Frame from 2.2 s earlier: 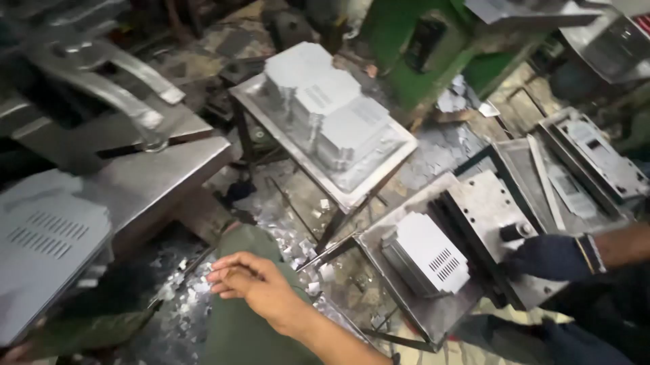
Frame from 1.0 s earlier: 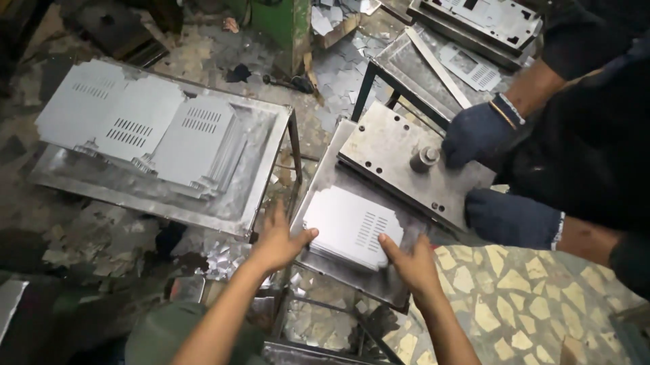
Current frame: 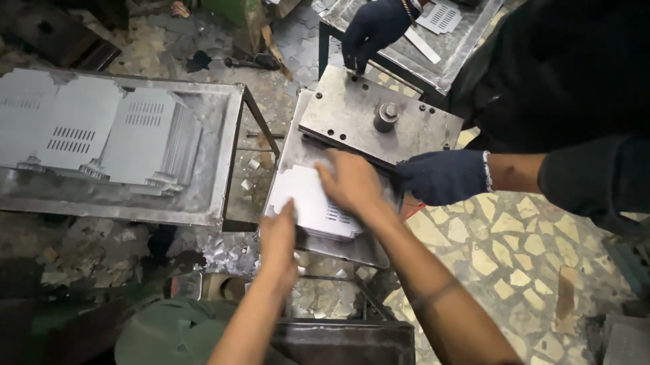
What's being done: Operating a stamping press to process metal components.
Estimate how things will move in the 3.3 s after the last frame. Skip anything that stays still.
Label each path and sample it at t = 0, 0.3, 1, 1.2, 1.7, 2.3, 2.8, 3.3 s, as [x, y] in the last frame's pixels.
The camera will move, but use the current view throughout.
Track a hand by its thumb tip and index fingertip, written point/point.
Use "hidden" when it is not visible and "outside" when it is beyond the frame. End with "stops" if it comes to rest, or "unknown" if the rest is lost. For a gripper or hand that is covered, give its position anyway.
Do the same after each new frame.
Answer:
stack of notched vented metal plates: [317, 204] [334, 206] [323, 184] hidden hidden hidden hidden hidden
left hand: [295, 193]/[275, 206] [304, 193]/[297, 194] [206, 274]/[201, 252] outside outside outside outside outside
right hand: [323, 169]/[331, 159] [362, 204]/[371, 207] [333, 179]/[342, 155] [266, 213]/[267, 183] outside [140, 360]/[131, 350] outside outside

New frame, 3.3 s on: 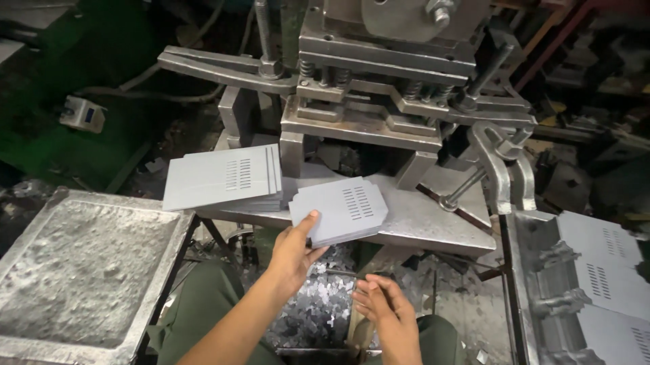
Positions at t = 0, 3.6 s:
left hand: [310, 215]/[315, 222] [240, 279]/[242, 271]
right hand: [375, 288]/[367, 280] outside

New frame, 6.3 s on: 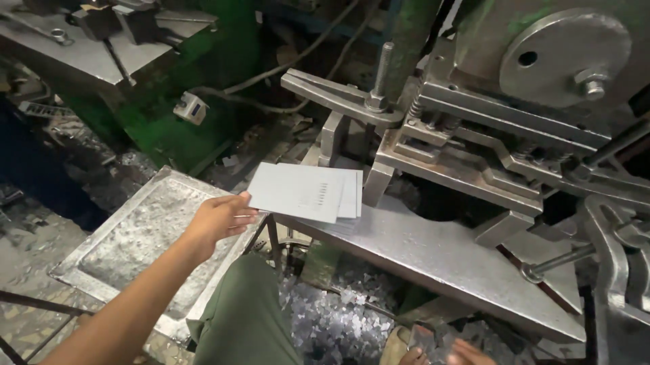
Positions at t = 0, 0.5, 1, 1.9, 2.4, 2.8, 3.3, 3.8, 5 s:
grey vented metal plate: [295, 192] [372, 192] [471, 164] [470, 154] [477, 157] [469, 188] [457, 241] [477, 153] [477, 152]
left hand: [246, 192]/[245, 201] [308, 182]/[314, 184] [409, 180]/[421, 192] [303, 313]/[304, 308] [305, 310]/[305, 305] [306, 295]/[314, 291] [395, 209]/[401, 218] [411, 205]/[420, 216] [295, 303]/[299, 302]

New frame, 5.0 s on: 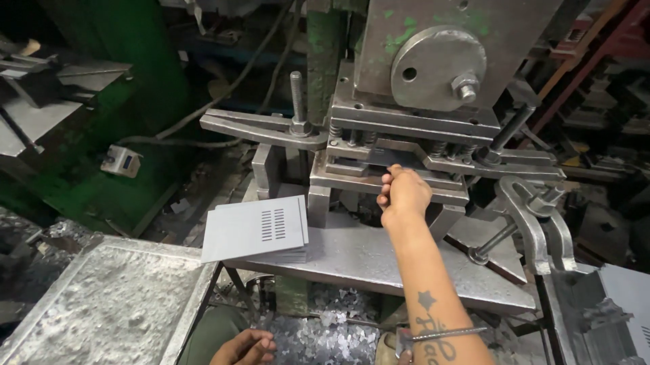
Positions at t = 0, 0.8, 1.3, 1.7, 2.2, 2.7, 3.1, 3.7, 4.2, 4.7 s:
grey vented metal plate: [394, 158] [401, 158] [395, 248] [380, 261] [377, 256] stops
grey vented metal plate: [253, 229] [253, 229] [253, 229] [253, 229] [240, 235] [331, 199] [387, 163] [396, 157] stops
left hand: [263, 343]/[268, 340] [263, 338]/[268, 334] [197, 285]/[227, 290] [198, 256]/[208, 266] [179, 256]/[194, 264] [263, 215]/[273, 215] [324, 198]/[339, 205] [301, 300]/[311, 302] [295, 308]/[304, 313] [298, 312]/[307, 315]
right hand: [397, 167]/[393, 168] [402, 163]/[393, 164] [398, 270]/[390, 274] [385, 279]/[370, 293] [374, 291]/[359, 304] [363, 273]/[352, 262] [383, 174]/[375, 175] [394, 163]/[387, 165] stops

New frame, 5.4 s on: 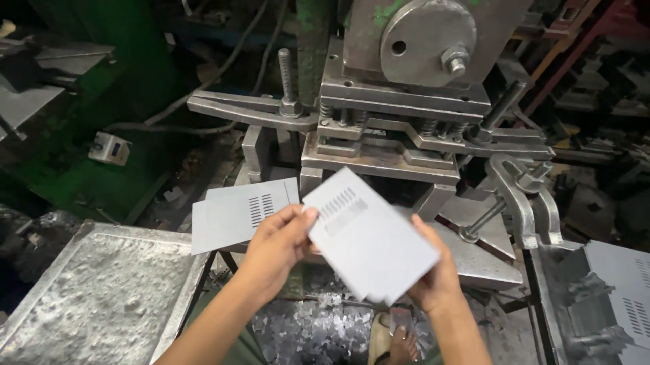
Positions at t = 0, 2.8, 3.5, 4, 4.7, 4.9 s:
grey vented metal plate: [371, 236] [382, 136] [377, 217] [366, 235] stops
grey vented metal plate: [240, 218] [240, 218] [227, 210] [191, 211] [381, 147] [390, 141]
left hand: [313, 214]/[319, 220] [281, 354]/[287, 355] [190, 235]/[200, 244] [140, 231]/[151, 236] [327, 168]/[336, 176] [321, 223]/[330, 228]
right hand: [416, 226]/[402, 233] [383, 145]/[376, 144] [382, 247]/[376, 252] [375, 258]/[362, 271] [381, 162]/[377, 163] [381, 148]/[375, 148]

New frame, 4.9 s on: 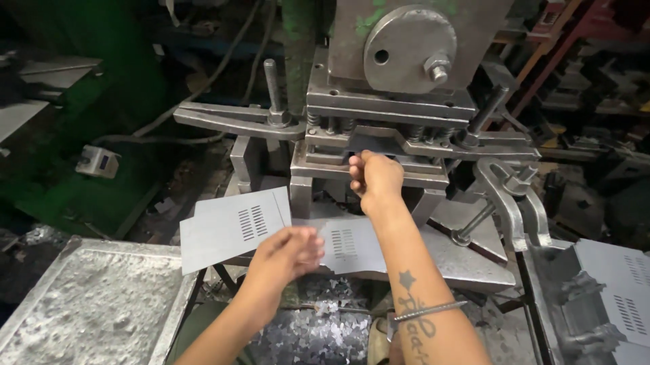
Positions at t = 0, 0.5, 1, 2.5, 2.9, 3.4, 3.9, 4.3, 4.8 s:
grey vented metal plate: [374, 148] [371, 143] [373, 141] [373, 146] [365, 144] [373, 140] [369, 141] [369, 227] [365, 244]
grey vented metal plate: [233, 231] [233, 231] [233, 231] [233, 231] [233, 231] [233, 231] [233, 231] [221, 230] [292, 207]
left hand: [308, 233]/[317, 238] [311, 248]/[324, 255] [301, 261]/[314, 266] [312, 252]/[322, 252] [285, 284]/[299, 285] [250, 306]/[261, 306] [148, 270]/[183, 275] [172, 261]/[192, 269] [223, 219]/[241, 216]
right hand: [368, 154]/[362, 154] [375, 150]/[367, 152] [374, 152]/[369, 150] [362, 153]/[355, 155] [362, 151]/[355, 154] [370, 151]/[362, 154] [366, 151]/[362, 152] [368, 260]/[362, 261] [357, 274]/[346, 267]

